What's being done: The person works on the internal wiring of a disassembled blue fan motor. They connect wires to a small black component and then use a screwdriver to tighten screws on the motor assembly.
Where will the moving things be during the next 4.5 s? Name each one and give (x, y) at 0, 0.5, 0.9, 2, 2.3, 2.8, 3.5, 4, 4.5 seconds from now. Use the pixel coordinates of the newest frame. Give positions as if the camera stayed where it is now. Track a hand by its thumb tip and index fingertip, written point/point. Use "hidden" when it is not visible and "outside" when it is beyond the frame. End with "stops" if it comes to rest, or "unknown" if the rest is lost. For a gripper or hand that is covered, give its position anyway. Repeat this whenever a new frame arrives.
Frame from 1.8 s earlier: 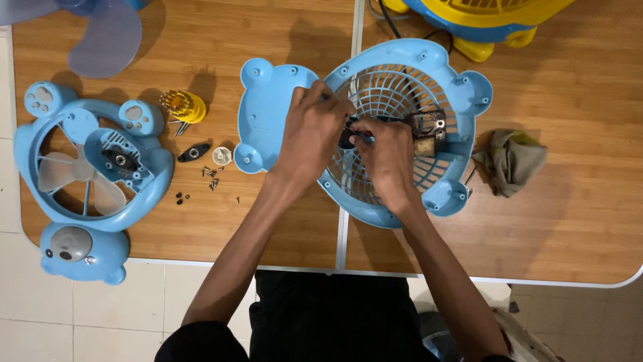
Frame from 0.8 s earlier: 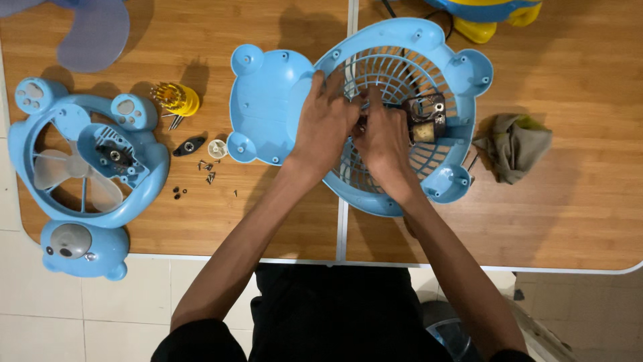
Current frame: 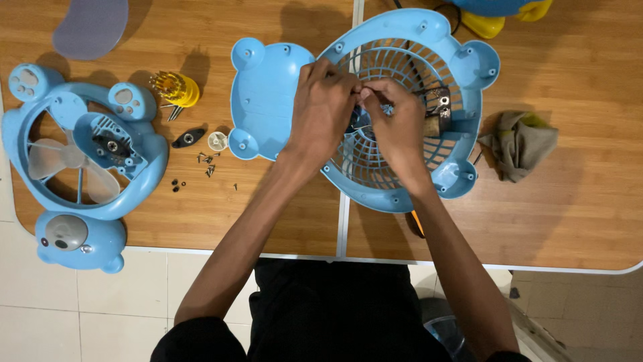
left hand: (358, 94)/(357, 91) (333, 132)/(342, 107) (340, 128)/(345, 103) (334, 128)/(336, 111) (334, 124)/(338, 108) (330, 127)/(334, 113) (334, 121)/(340, 107) (334, 128)/(337, 114) (333, 124)/(336, 108)
right hand: (366, 93)/(362, 88) (362, 98)/(360, 92) (364, 98)/(362, 91) (358, 101)/(357, 94) (361, 105)/(355, 97) (364, 109)/(357, 102) (355, 109)/(352, 98) (357, 106)/(351, 98) (358, 106)/(347, 98)

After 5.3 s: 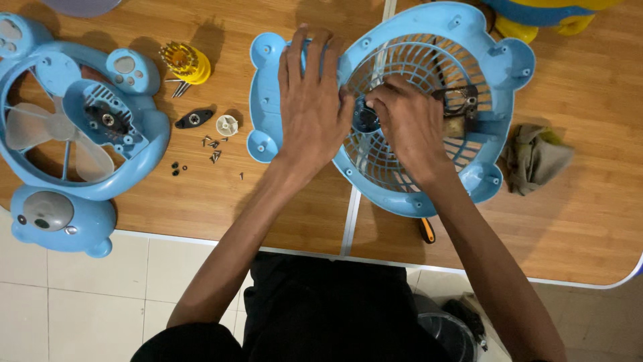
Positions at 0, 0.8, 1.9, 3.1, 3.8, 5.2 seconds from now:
blue bear-shaped fan housing with grille: (398, 108) (399, 106) (401, 106) (402, 122) (389, 111) (393, 112)
orange and black screwdriver: (427, 227) (427, 227) (427, 227) (427, 227) (427, 227) (441, 139)
small black wired switch: (368, 115) (370, 116) (371, 115) hidden hidden (382, 119)
left hand: (344, 91)/(338, 39) (343, 96)/(336, 46) (345, 91)/(342, 46) (394, 124)/(404, 103) (390, 129)/(391, 102) (362, 121)/(375, 105)
right hand: (374, 102)/(370, 99) (368, 102)/(383, 93) (369, 101)/(382, 94) (470, 153)/(477, 148) (448, 217)/(454, 219) (431, 141)/(445, 132)

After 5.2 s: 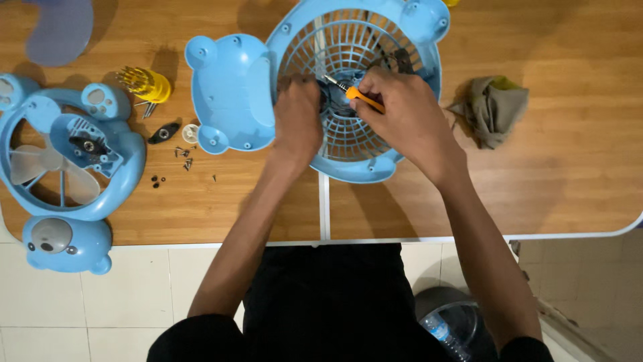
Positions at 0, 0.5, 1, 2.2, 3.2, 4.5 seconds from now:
blue bear-shaped fan housing with grille: (332, 88) (344, 83) (346, 85) (342, 88) stops
orange and black screwdriver: (360, 98) (337, 64) (330, 77) (334, 82) stops
left hand: (306, 103)/(313, 86) (315, 121)/(318, 101) (313, 117)/(317, 103) (329, 137)/(320, 116) (324, 138)/(316, 114) (343, 142)/(324, 123)
right hand: (353, 101)/(365, 91) (338, 79)/(341, 58) (328, 87)/(332, 80) (331, 93)/(332, 91) (336, 95)/(324, 89) (333, 92)/(324, 88)

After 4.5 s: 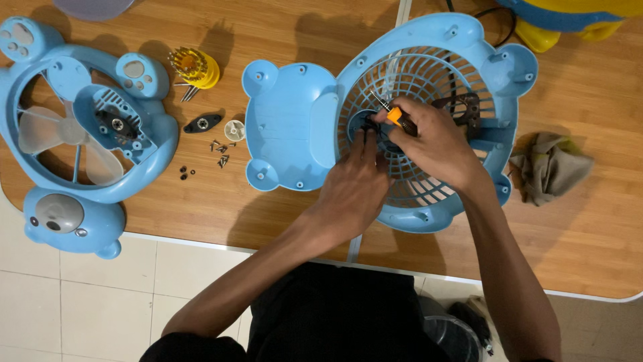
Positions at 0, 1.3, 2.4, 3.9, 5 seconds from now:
left hand: (389, 184)/(373, 158) (389, 182)/(371, 156) (379, 176)/(373, 142) (389, 177)/(376, 145) (392, 176)/(380, 144)
right hand: (391, 131)/(381, 122) (399, 129)/(397, 104) (394, 133)/(402, 121) (409, 129)/(397, 112) (396, 122)/(400, 108)

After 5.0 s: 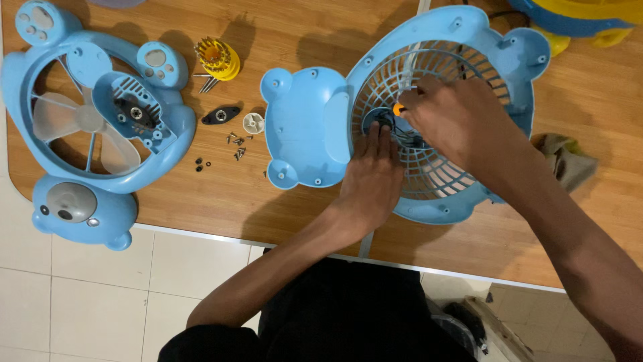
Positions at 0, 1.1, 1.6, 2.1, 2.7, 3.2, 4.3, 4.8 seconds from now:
orange and black screwdriver: (400, 108) (405, 112) (401, 110) (394, 113) (404, 114) (404, 114) (420, 98) (394, 135)
left hand: (399, 173)/(388, 141) (382, 147)/(388, 121) (357, 141)/(345, 78) (343, 145)/(350, 83) (341, 146)/(350, 88) (343, 148)/(347, 88) (354, 138)/(362, 78) (360, 142)/(366, 99)
right hand: (409, 119)/(413, 105) (416, 129)/(413, 114) (402, 124)/(410, 116) (413, 128)/(408, 115) (410, 134)/(413, 94) (403, 124)/(422, 100) (426, 111)/(443, 105) (395, 145)/(395, 120)

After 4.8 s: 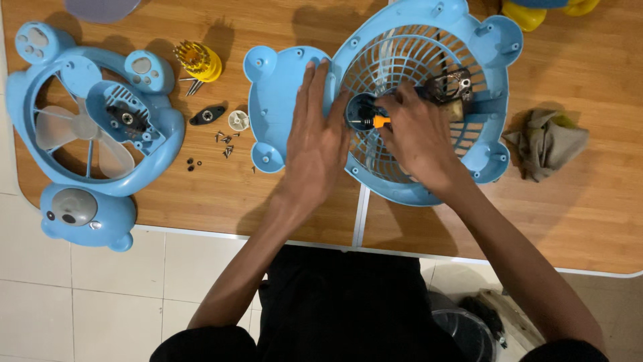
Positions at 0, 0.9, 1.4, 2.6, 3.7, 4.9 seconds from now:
orange and black screwdriver: (381, 122) (374, 102) (374, 101) (336, 108) (218, 155) (403, 98)
left hand: (345, 131)/(345, 86) (334, 129)/(339, 91) (333, 123)/(339, 87) (284, 133)/(274, 100) (212, 167)/(207, 160) (361, 102)/(367, 80)
right hand: (383, 132)/(380, 108) (361, 117)/(379, 108) (358, 113)/(376, 109) (315, 114)/(341, 112) (222, 161)/(211, 152) (380, 109)/(387, 100)

